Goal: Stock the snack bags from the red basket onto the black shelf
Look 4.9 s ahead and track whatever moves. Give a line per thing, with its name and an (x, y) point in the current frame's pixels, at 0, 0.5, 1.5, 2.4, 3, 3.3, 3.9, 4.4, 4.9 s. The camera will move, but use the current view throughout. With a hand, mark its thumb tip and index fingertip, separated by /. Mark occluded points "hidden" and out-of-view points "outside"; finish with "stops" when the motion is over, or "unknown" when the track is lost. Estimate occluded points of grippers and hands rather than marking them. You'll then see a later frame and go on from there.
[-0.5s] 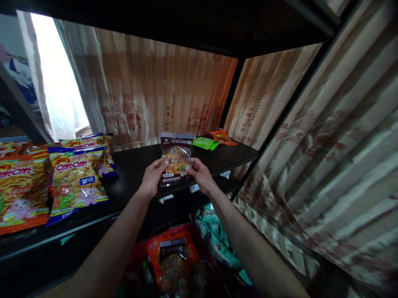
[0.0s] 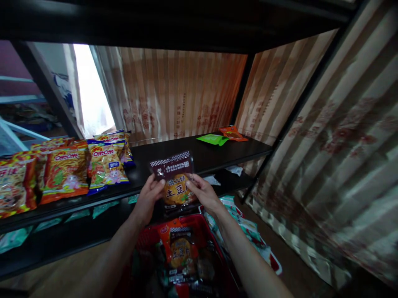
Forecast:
brown potato chip bag with checkered top: (175, 182) (174, 192) (170, 183) (176, 175) (173, 171) (174, 169) (172, 165) (172, 172) (176, 167)
left hand: (165, 180)/(164, 175) (163, 170)/(163, 172) (159, 165)/(159, 165) (171, 198)/(173, 197) (165, 193)/(170, 192) (164, 190)/(166, 191) (162, 185)/(164, 186) (161, 171)/(161, 173) (161, 174)/(158, 171)
right hand: (186, 183)/(183, 177) (190, 181)/(183, 183) (195, 182)/(186, 182) (196, 176)/(190, 177) (187, 193)/(189, 186) (189, 193)/(188, 186) (190, 183)/(188, 180) (191, 188)/(190, 186) (195, 183)/(192, 179)

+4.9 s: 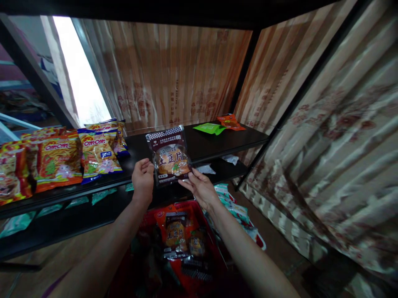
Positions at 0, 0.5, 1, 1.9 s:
brown potato chip bag with checkered top: (170, 156) (154, 155) (158, 172) (157, 171)
left hand: (154, 163)/(151, 160) (138, 153)/(152, 151) unknown
right hand: (188, 172)/(185, 168) (171, 191)/(165, 174) (184, 175)/(181, 175) (179, 179)/(180, 176)

